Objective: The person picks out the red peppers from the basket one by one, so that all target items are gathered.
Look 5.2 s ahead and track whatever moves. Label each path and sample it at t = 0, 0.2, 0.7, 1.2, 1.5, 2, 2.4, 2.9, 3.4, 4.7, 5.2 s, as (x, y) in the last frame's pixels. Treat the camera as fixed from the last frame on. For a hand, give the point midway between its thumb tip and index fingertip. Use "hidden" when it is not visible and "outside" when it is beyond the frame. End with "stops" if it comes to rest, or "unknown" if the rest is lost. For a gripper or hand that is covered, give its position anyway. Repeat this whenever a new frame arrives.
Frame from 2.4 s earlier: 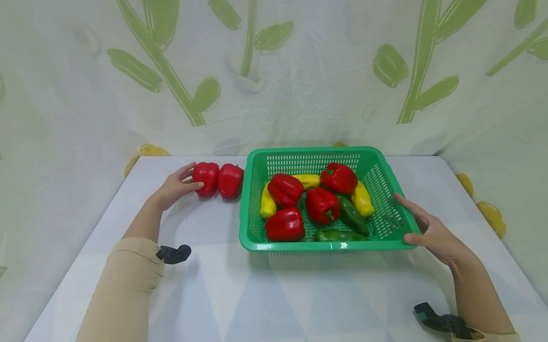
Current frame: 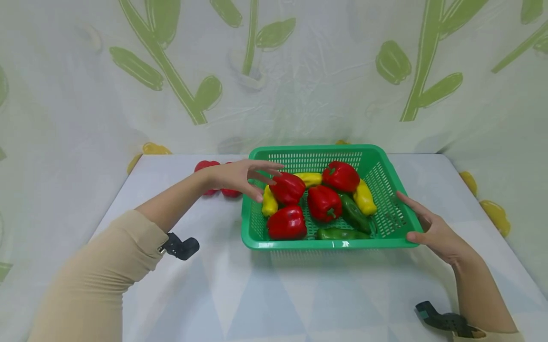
red bell pepper: (287, 223) (287, 223) (287, 223) (290, 224) (289, 225) (288, 224) (290, 222) (290, 215) (287, 202) (267, 173) (247, 167)
left hand: (272, 184) (278, 191) (292, 211) (294, 222) (293, 226) (292, 225) (292, 221) (292, 212) (288, 197) (262, 165) (244, 159)

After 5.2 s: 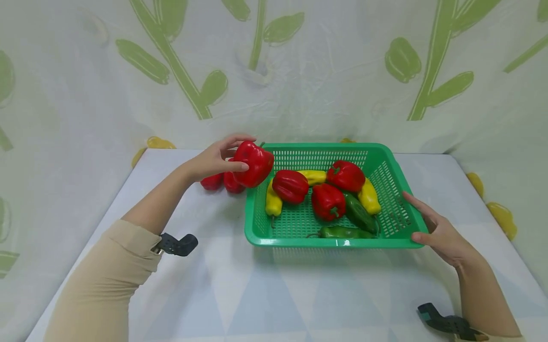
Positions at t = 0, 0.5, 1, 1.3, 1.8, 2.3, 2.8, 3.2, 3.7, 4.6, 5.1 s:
red bell pepper: (252, 163) (232, 164) (210, 166) (196, 164) (182, 171) (177, 173) (182, 176) (185, 172) stops
left hand: (248, 155) (228, 156) (205, 156) (192, 156) (176, 163) (171, 163) (175, 165) (176, 162) (175, 157) (176, 143) (199, 137)

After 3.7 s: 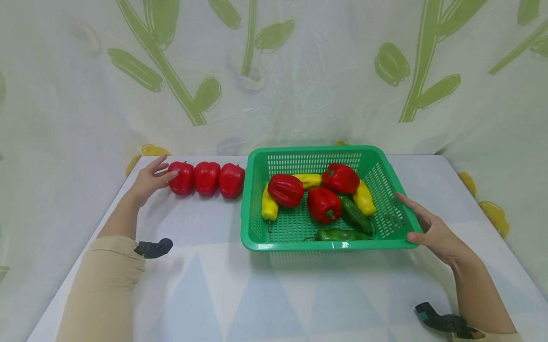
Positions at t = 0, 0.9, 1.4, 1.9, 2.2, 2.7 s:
left hand: (169, 163) (170, 150) (194, 143) (220, 137) (238, 135) unknown

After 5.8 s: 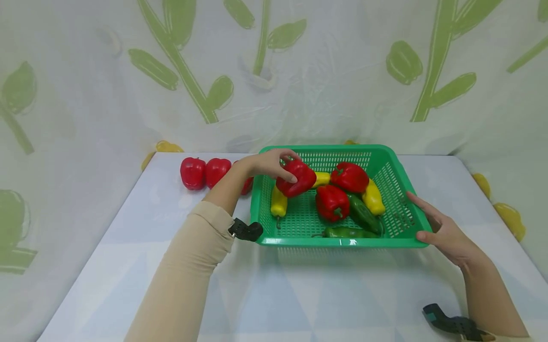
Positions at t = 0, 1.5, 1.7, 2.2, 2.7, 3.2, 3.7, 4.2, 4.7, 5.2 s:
red bell pepper: (296, 178) (283, 171) (277, 170) (260, 172) (239, 180) (232, 186) (230, 201) (236, 209) stops
left hand: (296, 171) (279, 162) (273, 161) (252, 163) (229, 171) (221, 178) (221, 193) (230, 202) stops

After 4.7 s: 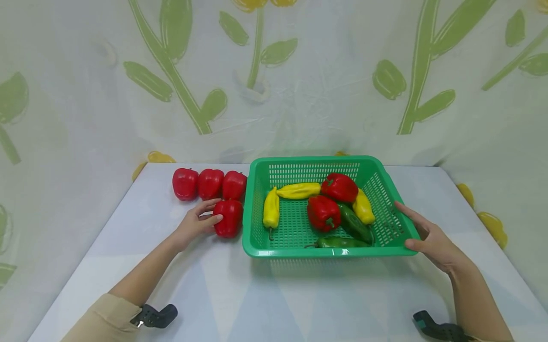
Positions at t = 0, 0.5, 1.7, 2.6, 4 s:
left hand: (219, 211) (221, 214) (213, 198) (232, 175) unknown

